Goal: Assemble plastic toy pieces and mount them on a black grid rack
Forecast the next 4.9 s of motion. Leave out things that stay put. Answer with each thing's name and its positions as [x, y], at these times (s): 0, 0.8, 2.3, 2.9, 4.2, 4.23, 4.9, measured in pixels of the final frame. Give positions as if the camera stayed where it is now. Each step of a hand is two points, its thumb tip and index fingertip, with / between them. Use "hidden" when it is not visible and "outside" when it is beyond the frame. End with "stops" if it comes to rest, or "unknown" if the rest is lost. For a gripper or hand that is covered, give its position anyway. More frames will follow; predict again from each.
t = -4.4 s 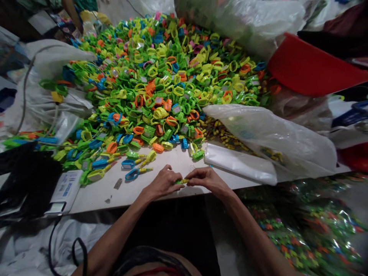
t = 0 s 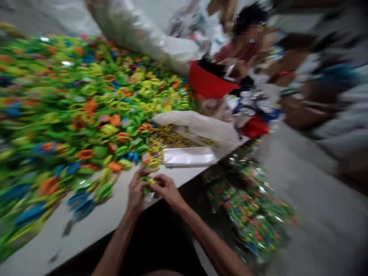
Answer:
green toy watch: [147, 182] [137, 190] [136, 209] hidden [99, 215] stops
yellow toy watch: hidden hidden hidden hidden [127, 193] [127, 193] [134, 198]
small yellow toy stick: [153, 181] [144, 190] [144, 196] hidden [105, 200] stops
left hand: [146, 177]/[143, 167] [141, 193]/[141, 187] [142, 198]/[143, 205] [119, 169]/[122, 165] [135, 189]/[134, 188] [136, 189]/[134, 188] [144, 197]/[143, 189]
right hand: [149, 182]/[151, 182] [141, 191]/[141, 189] [143, 201]/[141, 201] [147, 172]/[146, 168] [134, 185]/[137, 188] [133, 187]/[136, 190] [138, 189]/[143, 197]

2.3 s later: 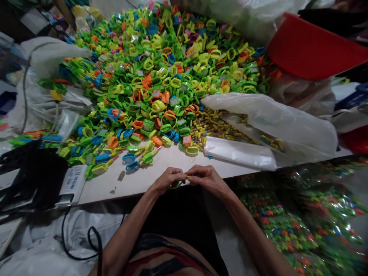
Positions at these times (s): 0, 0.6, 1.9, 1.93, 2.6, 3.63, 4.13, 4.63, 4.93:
green toy watch: [177, 183] hidden [146, 175] stops
yellow toy watch: hidden hidden [173, 166] [173, 167] [178, 173] hidden hidden [179, 179] [171, 179]
small yellow toy stick: [187, 175] hidden [153, 165] stops
small yellow toy stick: hidden hidden [181, 163] [181, 163] [183, 168] hidden hidden hidden [178, 180]
left hand: [186, 176]/[184, 182] [165, 144]/[167, 141] [182, 165]/[178, 164] [182, 166]/[179, 165] [188, 176]/[186, 168] unknown
right hand: [187, 179]/[184, 178] [190, 154]/[188, 150] [182, 162]/[181, 165] [181, 164]/[180, 167] [185, 167]/[187, 175] [188, 176]/[195, 174] [188, 174]/[191, 173] [188, 179]/[193, 183] [179, 176]/[185, 185]

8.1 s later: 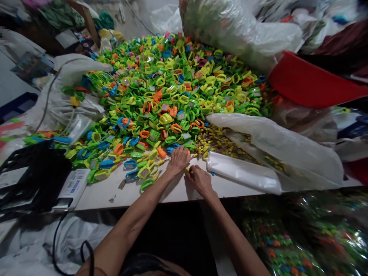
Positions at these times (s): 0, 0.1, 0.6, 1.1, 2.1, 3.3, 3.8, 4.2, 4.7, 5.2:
orange toy watch: [186, 153] [187, 153] [184, 175] [178, 183] [179, 195] [164, 167] stops
green toy watch: hidden hidden [186, 161] [186, 161] [186, 161] [184, 160] [182, 176] [179, 179] [181, 184] [182, 187]
small yellow toy stick: [188, 172] [191, 172] [194, 169] [195, 175] [186, 192] hidden hidden hidden hidden hidden
small yellow toy stick: hidden hidden hidden hidden hidden [195, 162] [189, 178] [191, 182] stops
left hand: [190, 157]/[187, 153] [188, 155]/[186, 153] [186, 176]/[184, 175] [179, 176]/[179, 179] [183, 189]/[180, 197] [187, 163]/[185, 163] [189, 175]/[186, 171] [188, 179]/[180, 174] [192, 187]/[187, 181] [193, 192]/[190, 185]
right hand: [188, 173]/[189, 174] [191, 172]/[193, 174] [190, 173]/[190, 172] [189, 176]/[192, 179] [185, 193]/[180, 193] [194, 163]/[194, 162] [192, 178]/[190, 175] [195, 179]/[191, 177] [194, 181]/[190, 182] [192, 184]/[190, 188]

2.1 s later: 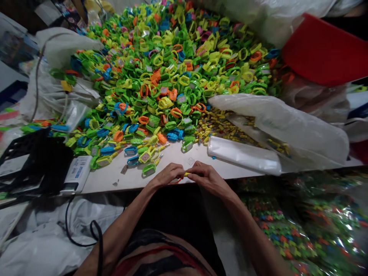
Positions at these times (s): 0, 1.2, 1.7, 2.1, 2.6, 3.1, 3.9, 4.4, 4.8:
orange toy watch: [180, 177] [165, 152] stops
green toy watch: [187, 146] [185, 144] [183, 159] [180, 161] [182, 167] [183, 169] hidden hidden hidden
blue toy watch: hidden [172, 136] [172, 136] [172, 136] [172, 136] [172, 136] [172, 141] [171, 145] [177, 157]
small yellow toy stick: hidden [197, 147] [191, 161] [192, 165] [192, 166] [191, 168] hidden hidden hidden
small yellow toy stick: hidden hidden hidden hidden hidden hidden hidden [195, 138] [186, 154]
left hand: [184, 172]/[181, 179] [188, 148]/[185, 148] [191, 158]/[187, 155] [189, 162]/[181, 158] [193, 169]/[188, 164] [194, 174]/[191, 168] [174, 139]/[175, 136] [174, 139]/[170, 141] [186, 158]/[181, 155]
right hand: [186, 175]/[181, 176] [196, 147]/[195, 147] [193, 161]/[191, 159] [196, 162]/[192, 161] [195, 164]/[191, 165] [193, 166]/[191, 170] [200, 141]/[196, 140] [194, 138]/[194, 138] [186, 154]/[185, 158]

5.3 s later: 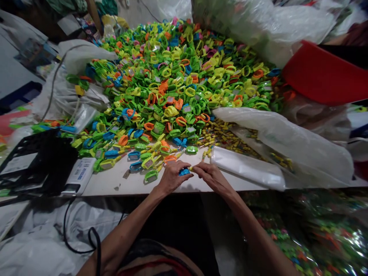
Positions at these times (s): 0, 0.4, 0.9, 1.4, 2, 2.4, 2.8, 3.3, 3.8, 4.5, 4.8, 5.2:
blue toy watch: [185, 172] [182, 181] hidden hidden [183, 155] [183, 155] [183, 155] [157, 148] [154, 143] stops
green toy watch: [191, 150] [191, 150] [191, 150] [187, 160] [186, 177] [185, 181] [182, 179] [161, 173] [145, 168] stops
green toy watch: hidden hidden hidden hidden hidden hidden hidden hidden hidden [172, 156] [171, 164] [178, 174]
small yellow toy stick: [191, 169] [190, 183] hidden hidden [192, 160] [192, 160] [192, 160] hidden hidden hidden hidden hidden
small yellow toy stick: hidden hidden hidden [196, 161] [192, 170] [193, 177] [187, 178] [149, 162] hidden hidden hidden [154, 163]
small yellow toy stick: hidden hidden hidden hidden hidden hidden hidden hidden hidden hidden [197, 151] [185, 167]
left hand: [192, 175]/[190, 168] [186, 184]/[184, 181] [191, 148]/[192, 148] [186, 160]/[189, 158] [188, 175]/[189, 177] [188, 182]/[187, 184] [188, 182]/[186, 185] [149, 161]/[153, 147] [174, 139]/[175, 131] [175, 149]/[175, 148] [181, 162]/[175, 161] [178, 170]/[180, 168]
right hand: [193, 166]/[199, 178] [192, 175]/[198, 187] [204, 156]/[202, 155] [199, 159]/[197, 159] [196, 169]/[193, 169] [193, 172]/[192, 178] [192, 171]/[190, 173] [159, 163]/[161, 147] [207, 144]/[207, 143] [201, 150]/[198, 146] [195, 155]/[195, 151] [182, 170]/[186, 171]

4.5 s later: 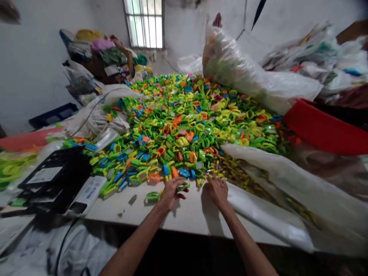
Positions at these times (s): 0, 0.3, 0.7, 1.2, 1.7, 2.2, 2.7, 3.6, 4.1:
green toy watch: [182, 188] [181, 196] [186, 208] [185, 213] [183, 216] [182, 215] [181, 217] [162, 187] [162, 187]
orange toy watch: [175, 172] [175, 172] [175, 172] [175, 172] [175, 172] [175, 172] [175, 172] [185, 179] [183, 199]
small yellow toy stick: hidden [206, 185] [194, 201] [193, 206] [192, 210] [193, 210] [192, 212] hidden hidden
small yellow toy stick: hidden hidden hidden hidden hidden hidden hidden [204, 186] [193, 195]
left hand: [186, 181]/[184, 179] [190, 195]/[184, 193] [186, 203]/[188, 201] [188, 211]/[190, 216] [185, 214]/[189, 219] [185, 212]/[189, 219] [191, 213]/[187, 223] [186, 181]/[184, 181] [184, 196]/[187, 194]
right hand: [210, 185]/[206, 180] [204, 189]/[203, 185] [190, 205]/[194, 206] [197, 205]/[192, 205] [196, 212]/[190, 208] [197, 212]/[192, 207] [195, 215]/[189, 212] [203, 188]/[202, 188] [192, 200]/[191, 196]

